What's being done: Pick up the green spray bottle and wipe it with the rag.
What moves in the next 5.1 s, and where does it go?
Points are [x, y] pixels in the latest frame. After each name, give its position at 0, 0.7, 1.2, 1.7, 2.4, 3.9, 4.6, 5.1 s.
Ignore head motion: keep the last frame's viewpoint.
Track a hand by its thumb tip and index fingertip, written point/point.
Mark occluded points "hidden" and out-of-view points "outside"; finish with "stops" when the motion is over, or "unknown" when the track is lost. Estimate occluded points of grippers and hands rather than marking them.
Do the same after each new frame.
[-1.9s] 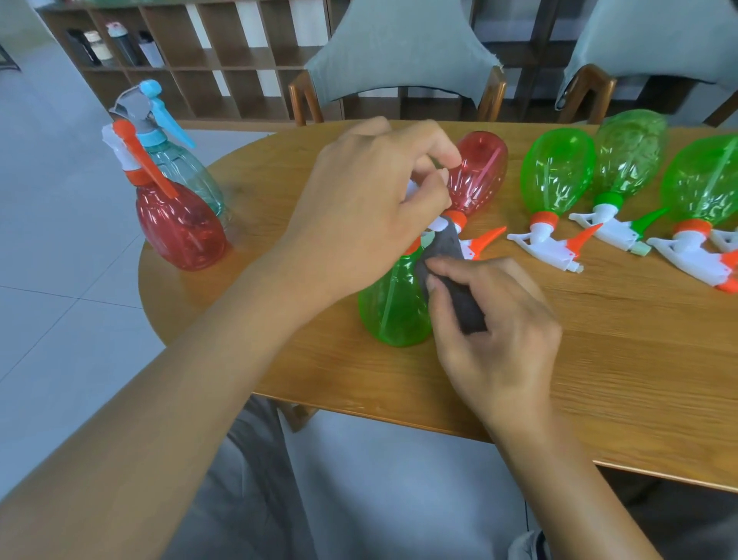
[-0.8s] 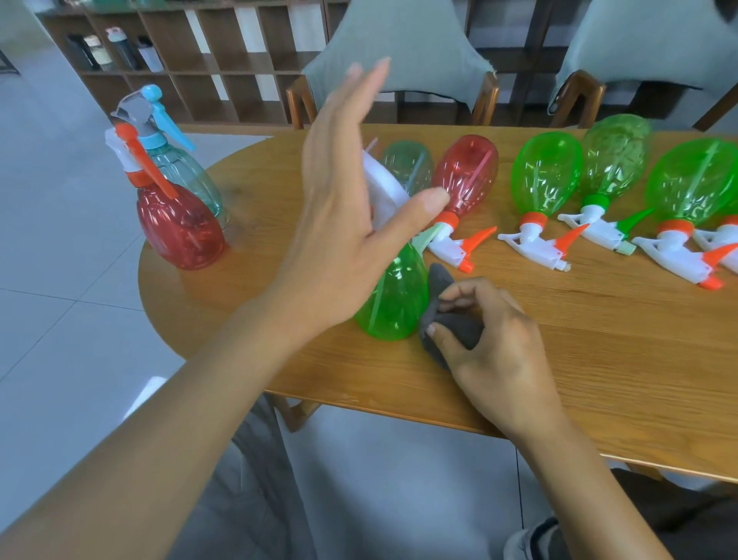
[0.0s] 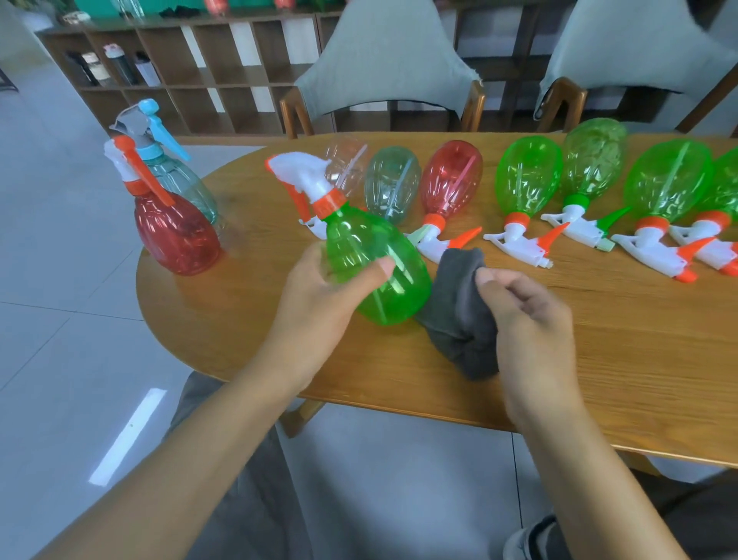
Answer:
green spray bottle with white and orange trigger: [369, 254] [425, 243] [445, 272] [424, 240] [395, 217] [408, 285] [420, 295] [416, 297]
dark gray rag: [460, 312] [489, 305] [481, 369] [465, 337] [478, 305] [508, 318] [493, 311] [479, 316]
left hand: [388, 267]/[374, 245] [467, 283]/[446, 244] [479, 323]/[428, 242] [482, 272]/[419, 230] [439, 224]/[405, 194] [448, 322]/[429, 258] [447, 310]/[419, 250] [440, 304]/[426, 273]
right hand: [484, 274]/[474, 282] [533, 265]/[503, 240] [537, 262]/[457, 261] [527, 276]/[438, 267] [479, 277]/[475, 295] [516, 266]/[503, 282] [512, 261]/[505, 281] [468, 280]/[471, 277]

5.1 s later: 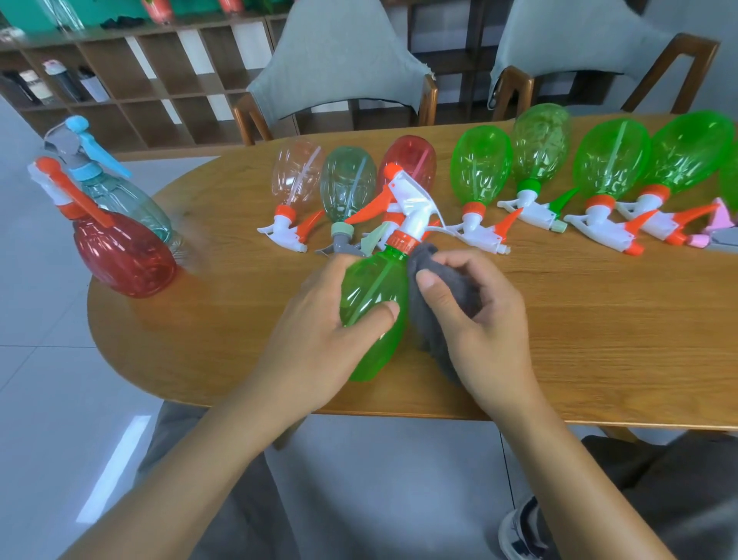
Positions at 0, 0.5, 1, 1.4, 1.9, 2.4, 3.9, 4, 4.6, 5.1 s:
green spray bottle with white and orange trigger: [375, 297] [378, 294] [363, 292] [359, 295] [360, 300] [361, 301] [354, 284] [358, 286] [371, 298] [375, 296]
dark gray rag: [436, 309] [441, 301] [419, 319] [429, 310] [442, 306] [431, 315] [445, 315] [442, 314] [439, 298] [451, 299]
left hand: [395, 302]/[381, 272] [406, 324]/[378, 263] [391, 343]/[362, 265] [386, 315]/[358, 264] [376, 338]/[368, 267] [387, 359]/[364, 260] [389, 321]/[349, 242] [388, 319]/[350, 233] [407, 355]/[367, 260] [389, 337]/[372, 254]
right hand: [422, 275]/[424, 272] [434, 273]/[435, 267] [411, 291]/[409, 283] [426, 280]/[421, 272] [440, 271]/[436, 261] [430, 280]/[424, 271] [459, 273]/[452, 269] [450, 271]/[447, 268] [442, 272]/[436, 265] [449, 267]/[447, 255]

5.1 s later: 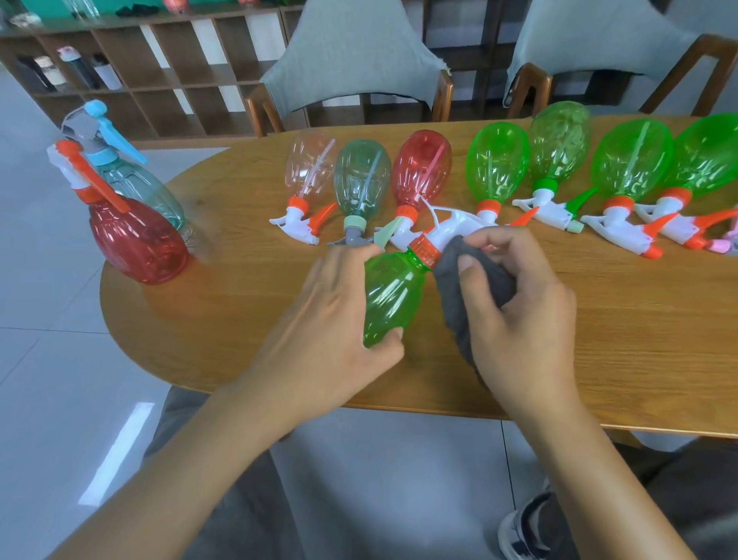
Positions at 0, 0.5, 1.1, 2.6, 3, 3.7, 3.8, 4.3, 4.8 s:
green spray bottle with white and orange trigger: [390, 290] [390, 294] [388, 295] [364, 274] [374, 296] [397, 311] [397, 310] [396, 316] [374, 294]
dark gray rag: [467, 296] [468, 298] [467, 301] [457, 303] [460, 289] [457, 300] [457, 306] [460, 304] [458, 311]
left hand: [402, 331]/[388, 248] [405, 350]/[396, 255] [415, 351]/[395, 255] [387, 310]/[363, 241] [388, 309]/[384, 268] [411, 316]/[407, 291] [409, 313]/[406, 294] [409, 317]/[406, 294] [404, 318]/[374, 258]
right hand: [467, 263]/[465, 250] [469, 261]/[465, 247] [473, 259]/[464, 250] [491, 252]/[491, 259] [503, 248]/[491, 256] [448, 264]/[473, 260] [443, 273]/[466, 269] [444, 270]/[468, 266] [455, 272]/[469, 268]

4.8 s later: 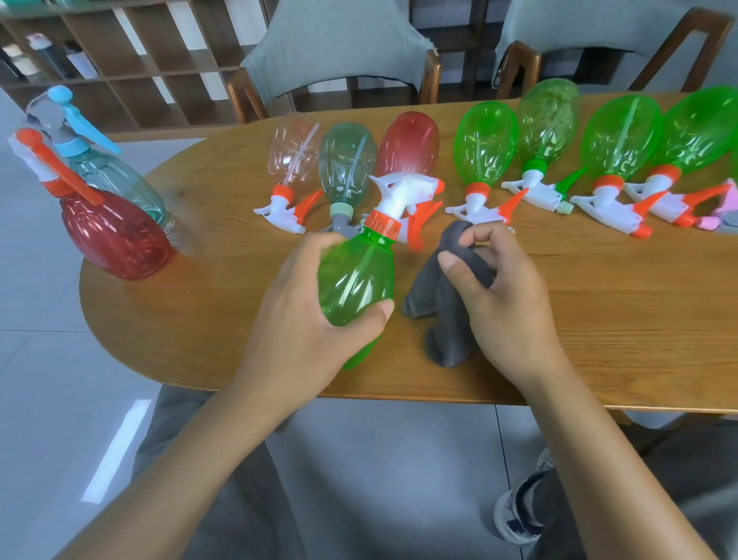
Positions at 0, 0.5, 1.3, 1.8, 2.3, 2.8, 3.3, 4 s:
green spray bottle with white and orange trigger: [360, 282] [360, 270] [372, 277] [372, 275] [363, 270] [389, 301] [397, 297] [391, 292]
dark gray rag: [447, 297] [456, 291] [458, 324] [451, 315] [464, 275] [486, 262] [482, 274] [456, 296]
left hand: [392, 306]/[359, 245] [368, 301]/[339, 225] [382, 318]/[358, 236] [379, 320]/[355, 211] [385, 320]/[356, 213] [393, 350]/[399, 244] [389, 341]/[386, 248] [391, 332]/[380, 243]
right hand: [443, 257]/[458, 253] [486, 229]/[482, 247] [467, 261]/[432, 257] [465, 273]/[438, 258] [499, 230]/[486, 219] [493, 223]/[494, 211] [478, 229]/[480, 245] [460, 242]/[443, 244]

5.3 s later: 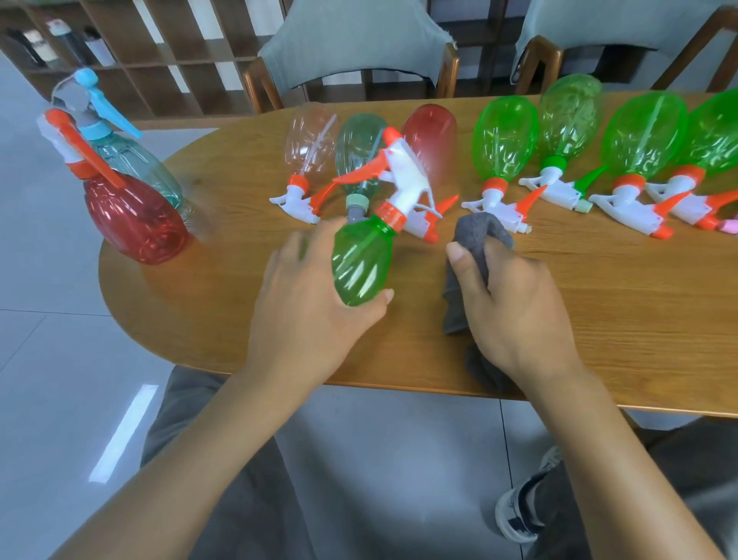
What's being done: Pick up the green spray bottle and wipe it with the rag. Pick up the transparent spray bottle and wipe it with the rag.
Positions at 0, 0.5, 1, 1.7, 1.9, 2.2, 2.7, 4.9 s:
green spray bottle with white and orange trigger: [363, 259] [255, 154] [229, 143] [220, 156] [220, 163] stops
dark gray rag: [470, 289] [419, 306] [408, 307] [407, 309] [411, 309] [424, 311] [423, 305] [448, 276]
transparent spray bottle: [310, 145] [310, 145] [310, 145] [310, 145] [310, 145] [306, 146] [278, 162] [401, 265]
left hand: [391, 293]/[350, 221] [291, 170]/[233, 132] [251, 157]/[200, 130] [246, 182]/[197, 154] [292, 194]/[293, 174] [301, 190]/[301, 202] [256, 208]/[252, 200] [443, 163]/[455, 177]
right hand: [450, 245]/[488, 287] [386, 260]/[399, 264] [383, 264]/[388, 257] [382, 263]/[395, 270] [388, 262]/[398, 266] [412, 253]/[443, 219] [420, 254]/[419, 247] [457, 239]/[452, 237]

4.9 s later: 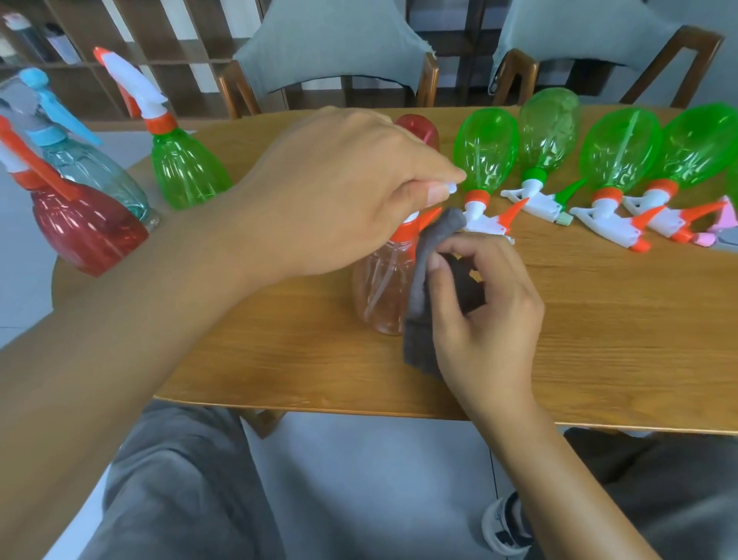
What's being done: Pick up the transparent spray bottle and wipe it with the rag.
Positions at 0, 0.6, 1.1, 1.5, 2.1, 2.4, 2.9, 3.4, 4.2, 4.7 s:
dark gray rag: [434, 296] [448, 318] [451, 325] [447, 304] [428, 296] [425, 303] [442, 328] [444, 319] [430, 302] [426, 314]
transparent spray bottle: [384, 283] [393, 280] [392, 280] [387, 290] [379, 294] [378, 295] [395, 289] [388, 286] [374, 299] [375, 298]
left hand: [427, 178]/[440, 192] [462, 167]/[432, 202] [464, 122]/[377, 184] [434, 160]/[417, 162] [429, 157]/[417, 159] [432, 158]/[423, 160] [427, 157]/[420, 164] [405, 164]/[435, 151] [394, 164]/[433, 141] [397, 166]/[437, 146]
right hand: [442, 256]/[437, 255] [439, 294]/[442, 283] [445, 309]/[452, 294] [446, 261]/[482, 247] [438, 274]/[442, 270] [433, 255]/[432, 246] [436, 315]/[444, 283] [452, 295]/[472, 272] [430, 280]/[440, 258] [424, 291]/[433, 272]

